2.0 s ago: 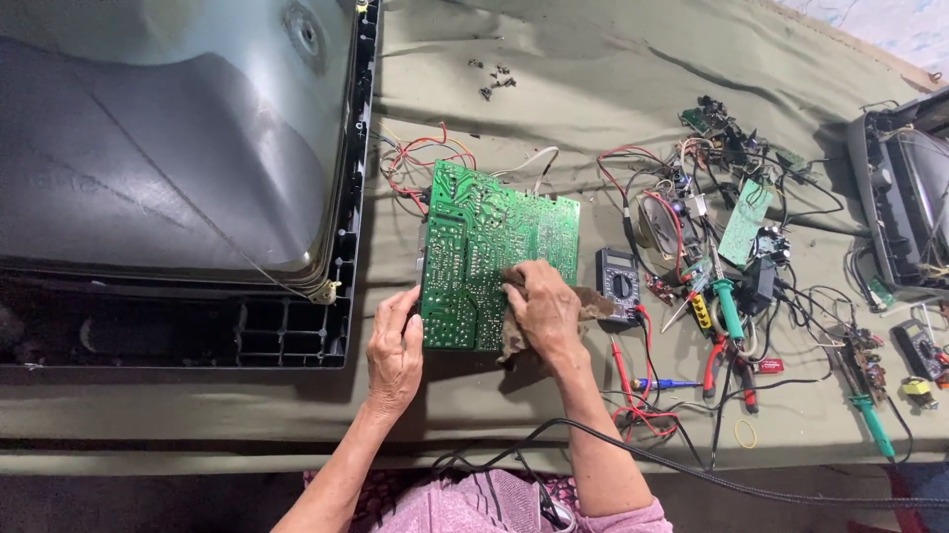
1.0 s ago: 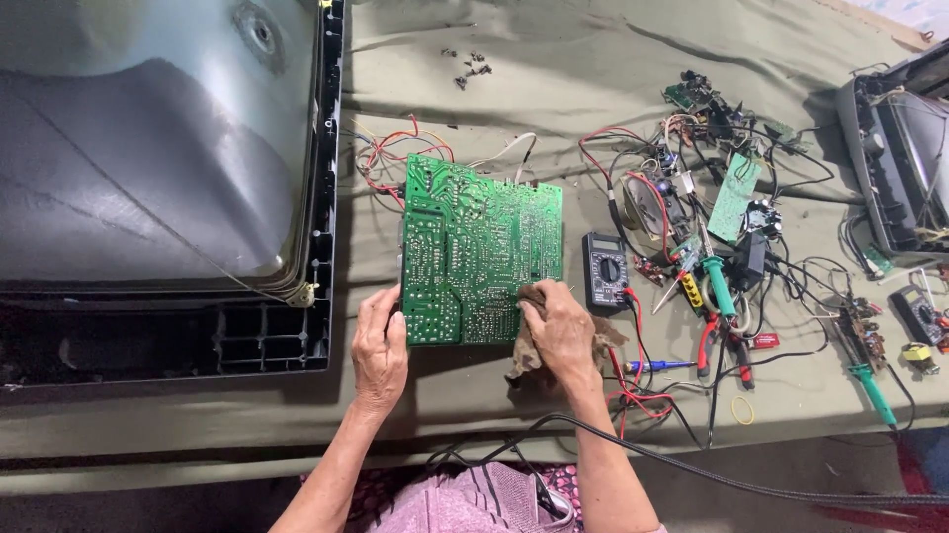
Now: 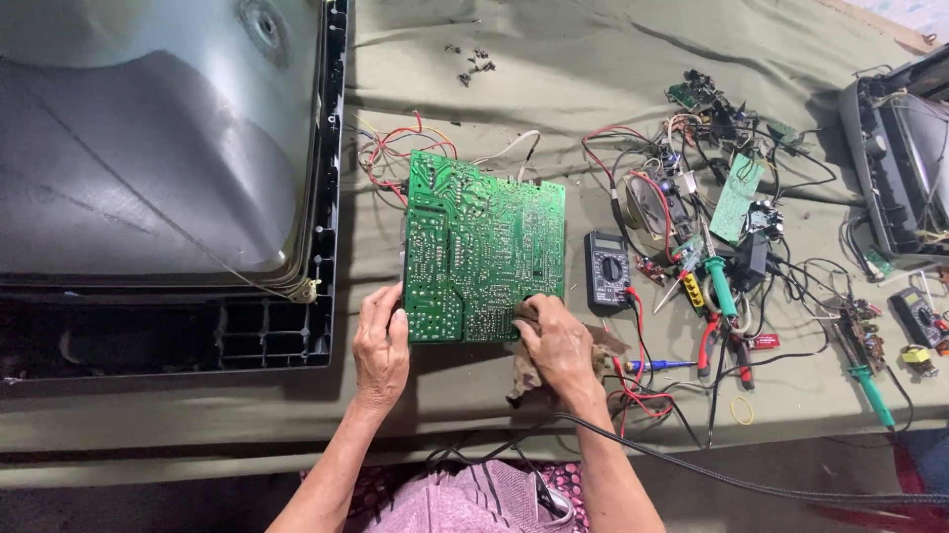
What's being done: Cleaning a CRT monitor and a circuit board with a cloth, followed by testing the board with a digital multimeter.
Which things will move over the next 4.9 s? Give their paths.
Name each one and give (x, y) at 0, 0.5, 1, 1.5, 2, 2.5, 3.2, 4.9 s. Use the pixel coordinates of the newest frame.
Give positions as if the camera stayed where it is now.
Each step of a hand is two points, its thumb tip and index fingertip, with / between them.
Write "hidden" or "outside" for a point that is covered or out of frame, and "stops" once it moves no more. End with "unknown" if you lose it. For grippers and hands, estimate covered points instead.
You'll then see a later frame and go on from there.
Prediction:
brown cloth rag: (531, 364) (534, 365) (535, 343) (535, 343) (537, 344) (561, 346) (557, 341) (567, 306)
right hand: (517, 326)/(526, 310) (528, 322)/(536, 309) (531, 302)/(544, 292) (535, 299)/(547, 289) (541, 301)/(555, 289) (573, 299)/(582, 295) (566, 297)/(577, 292) (569, 268)/(578, 255)

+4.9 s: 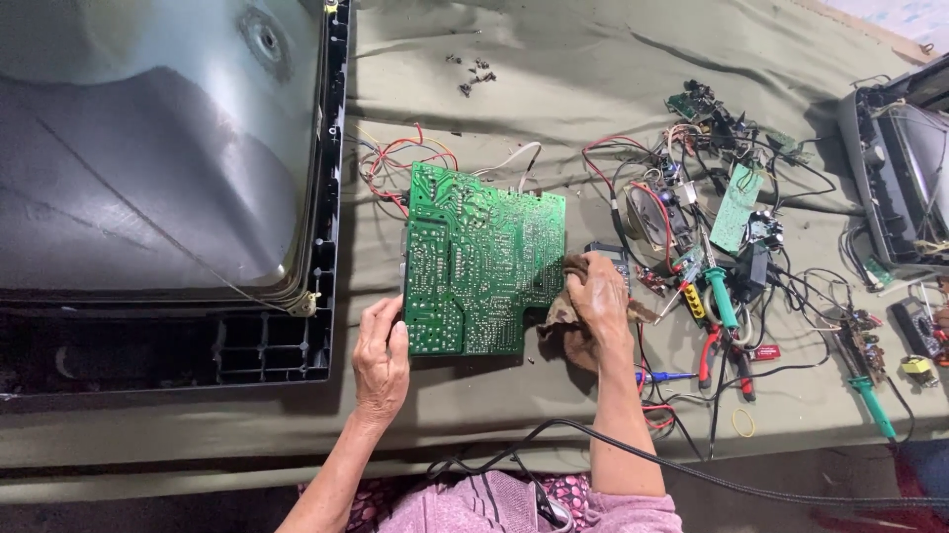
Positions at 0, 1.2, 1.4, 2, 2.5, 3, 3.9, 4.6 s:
brown cloth rag: (568, 317) (547, 311) (545, 306) (542, 308) (551, 288) (533, 287) stops
right hand: (570, 279)/(579, 265) (546, 273)/(553, 260) (540, 267)/(550, 256) (539, 270)/(547, 257) (544, 251)/(548, 234) (515, 244)/(520, 230) (517, 248)/(521, 236) (519, 255)/(521, 241)

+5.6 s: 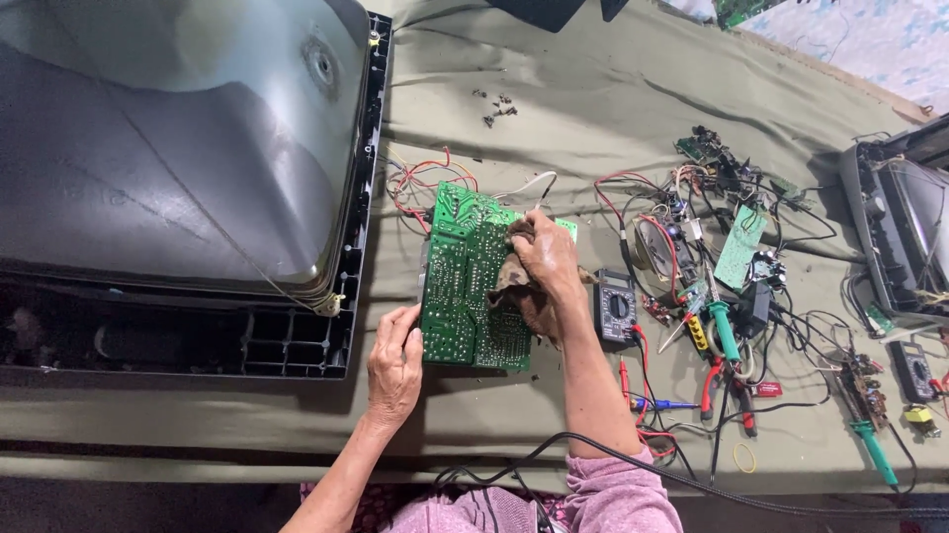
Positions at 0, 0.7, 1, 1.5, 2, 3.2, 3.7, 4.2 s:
brown cloth rag: (520, 284) (499, 297) (493, 294) (556, 422) (493, 413) (251, 327) (245, 336) (253, 340)
left hand: (413, 332)/(422, 308) (414, 331)/(421, 309) (418, 331)/(425, 306) (421, 330)/(427, 309) (451, 426)/(423, 361) (306, 367)/(325, 344) (334, 392)/(297, 350) (371, 427)/(338, 384)
right hand: (513, 247)/(520, 233) (486, 257)/(492, 241) (489, 247)/(495, 232) (550, 364)/(555, 348) (511, 354)/(487, 342) (535, 405)/(522, 401) (695, 405)/(691, 392) (676, 399)/(682, 386)

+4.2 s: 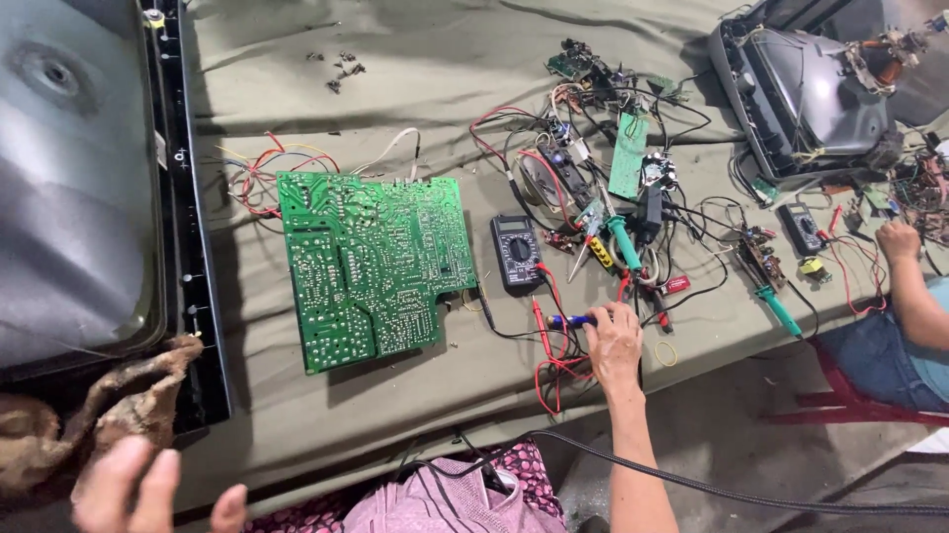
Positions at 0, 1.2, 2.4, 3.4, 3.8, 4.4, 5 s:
blue-handled screwdriver: (575, 321) (570, 317) (596, 280) (518, 305) (484, 324) (587, 194) (631, 256)
left hand: (234, 482)/(168, 456) (294, 336)/(291, 308) (293, 339)/(289, 309) (289, 339)/(283, 310) (282, 344)/(281, 315) (288, 332)/(288, 305) (296, 323)/(295, 302)
right hand: (588, 327)/(591, 314) (574, 324)/(580, 314) (593, 292)/(598, 282) (506, 309)/(505, 311) (471, 328)/(466, 317) (567, 193)/(573, 188) (619, 252)/(625, 243)

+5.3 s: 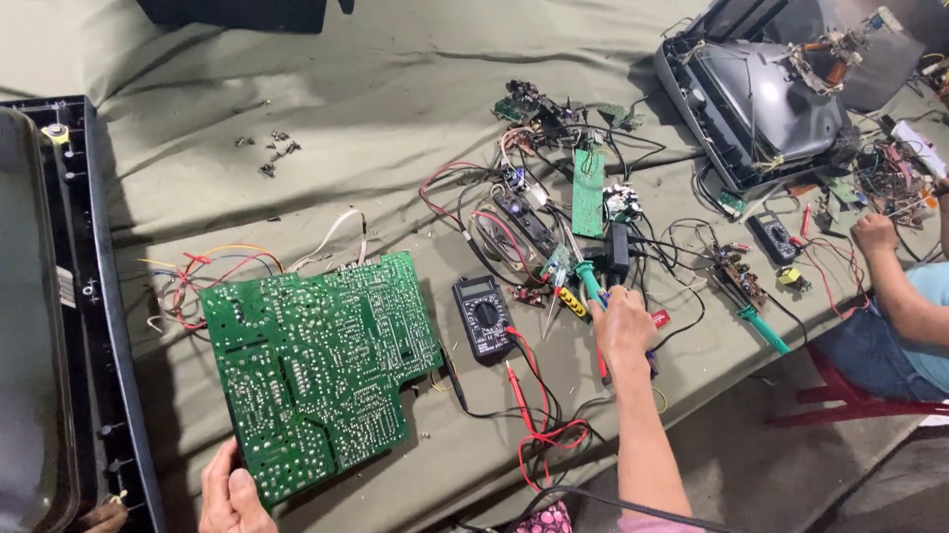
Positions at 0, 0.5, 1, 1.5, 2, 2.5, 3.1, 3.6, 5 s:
large green circuit board: (320, 372) (318, 374) (313, 379) (315, 376) (320, 379) (324, 374) (323, 376) (317, 381) (287, 424)
blue-handled screwdriver: (607, 298) (624, 335) (594, 406) (582, 370) (609, 231) hidden hidden (609, 226) (402, 523)
teal-handled soldering iron: (590, 281) (607, 302) (569, 375) (550, 358) (556, 368) stops
small narrow green circuit board: (587, 192) (587, 192) (587, 192) (587, 192) (587, 192) (588, 182) (601, 174) (562, 188) outside
left hand: (236, 473)/(238, 441) (234, 478)/(234, 447) (231, 482)/(230, 450) (228, 483)/(229, 450) (231, 481)/(230, 449) (235, 481)/(234, 451) (233, 479)/(233, 447) (220, 498)/(213, 461) outside/(207, 509)
right hand: (590, 301)/(611, 303) (610, 332)/(623, 339) (578, 409)/(597, 404) (556, 374)/(584, 365) (601, 231)/(608, 240) (569, 212)/(587, 226) (595, 202)/(604, 205) (583, 222)/(581, 230) (374, 526)/(371, 513)

